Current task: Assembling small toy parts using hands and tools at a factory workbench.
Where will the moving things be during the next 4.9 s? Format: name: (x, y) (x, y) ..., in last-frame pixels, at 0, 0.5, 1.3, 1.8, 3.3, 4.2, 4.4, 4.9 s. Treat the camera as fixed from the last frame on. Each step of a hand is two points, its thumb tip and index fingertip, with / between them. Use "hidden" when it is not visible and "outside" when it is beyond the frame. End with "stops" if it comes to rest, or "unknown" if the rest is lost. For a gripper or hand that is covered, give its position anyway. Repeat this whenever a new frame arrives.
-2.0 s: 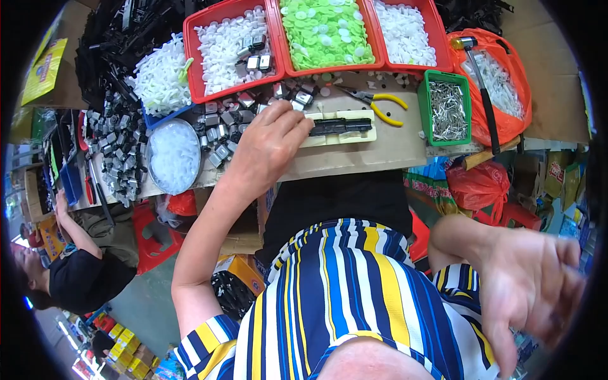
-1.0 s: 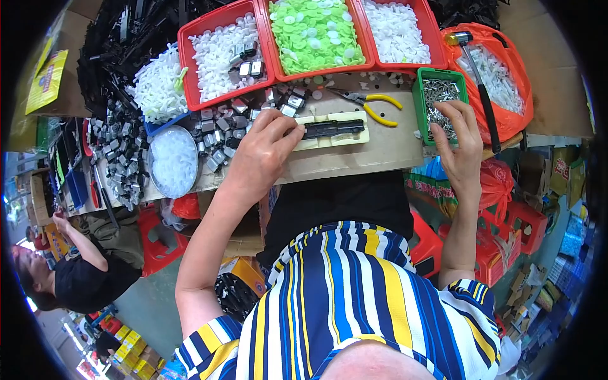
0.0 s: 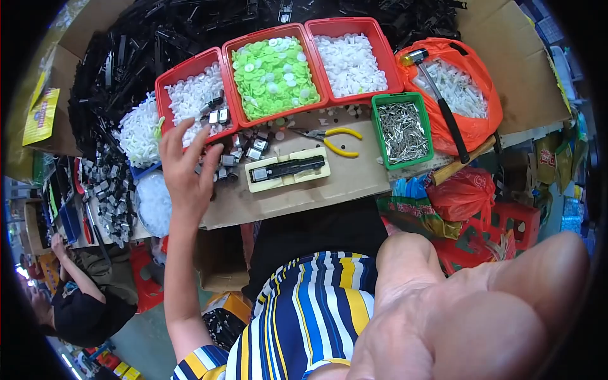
small white plastic gear: hidden hidden hidden hidden (266, 132) (284, 165) (283, 172) (273, 171)
thin metal axle pin: hidden hidden hidden hidden (277, 142) (289, 162) (286, 168) hidden
left hand: (215, 148)/(207, 128) (187, 115)/(188, 105) (191, 115)/(188, 110) (192, 107)/(191, 99) (261, 132)/(261, 124) (282, 166)/(280, 159) (291, 178)/(283, 163) (280, 188)/(272, 175)
right hand: (456, 339)/(419, 307) (574, 258)/(564, 255) (409, 126)/(411, 124) (410, 125)/(408, 118) (290, 149)/(287, 141) (293, 164)/(292, 154) (293, 169)/(293, 161) (288, 166)/(287, 160)

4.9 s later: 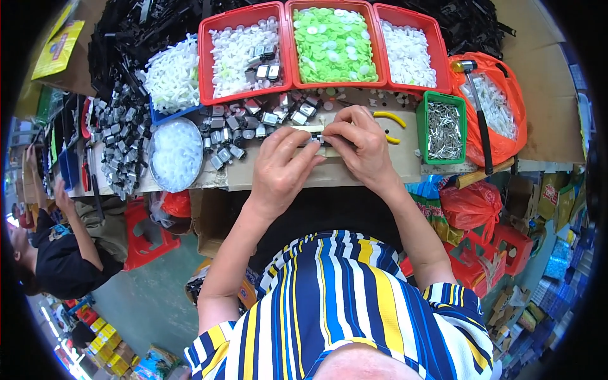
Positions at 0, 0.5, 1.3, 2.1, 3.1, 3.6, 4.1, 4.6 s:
small white plastic gear: hidden hidden hidden (365, 73) (353, 116) (331, 140) (322, 139) hidden
thin metal axle pin: hidden hidden hidden (397, 106) (351, 119) hidden hidden hidden
left hand: (316, 159)/(314, 143) (319, 160)/(319, 144) (326, 61)/(330, 52) (358, 70)/(356, 70) (340, 120)/(345, 112) (310, 148)/(308, 136) (316, 163)/(321, 145) (324, 157)/(326, 144)
right hand: (330, 138)/(331, 132) (330, 139)/(333, 132) (448, 129)/(450, 126) (408, 112)/(411, 106) (352, 127)/(358, 116) (339, 140)/(343, 135) (335, 140)/(339, 136) (412, 124)/(414, 116)

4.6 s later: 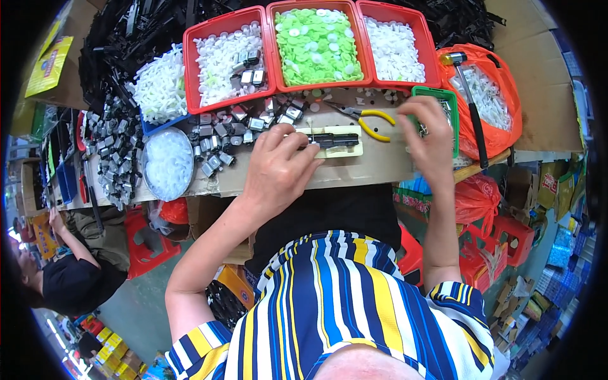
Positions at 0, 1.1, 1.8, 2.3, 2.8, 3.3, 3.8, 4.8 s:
small white plastic gear: hidden (324, 96) (345, 144) (352, 147) (338, 150) (328, 142) (319, 141) hidden
thin metal axle pin: hidden hidden (354, 145) (358, 152) (341, 151) hidden hidden hidden
left hand: (312, 159)/(314, 146) (316, 97)/(315, 92) (331, 143)/(343, 139) (338, 143)/(343, 143) (342, 168)/(333, 149) (324, 165)/(316, 140) (312, 165)/(318, 148) (305, 168)/(317, 145)
right hand: (401, 121)/(403, 113) (428, 120)/(431, 116) (357, 148)/(363, 141) (356, 153)/(362, 144) (348, 155)/(348, 147) (336, 149)/(337, 143) (329, 146)/(330, 142) (336, 149)/(330, 139)

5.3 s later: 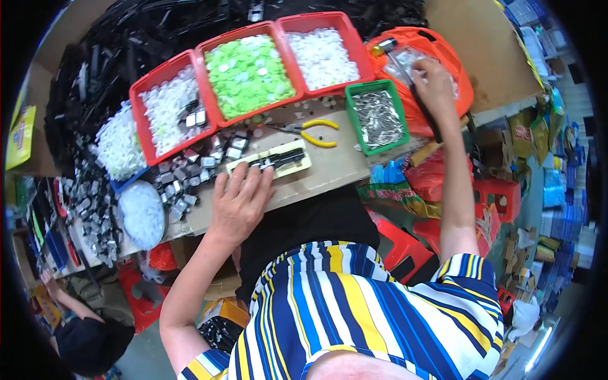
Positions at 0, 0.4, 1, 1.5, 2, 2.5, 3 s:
light green plastic lever: hidden hidden hidden (142, 133) (149, 204) (207, 180) (256, 169)
long white plastic lever: hidden hidden hidden (427, 64) (395, 63) (292, 149) (291, 157)
left hand: (268, 189)/(270, 168) (220, 174)/(213, 160) (160, 135)/(169, 123) (142, 138)/(138, 131) (148, 207)/(145, 203) (199, 199)/(192, 185) (253, 183)/(249, 168)
right hand: (414, 71)/(416, 68) (426, 64)/(429, 57) (427, 67)/(431, 62) (426, 68)/(428, 61) (392, 63)/(395, 57) (296, 153)/(296, 138) (294, 160)/(294, 147)

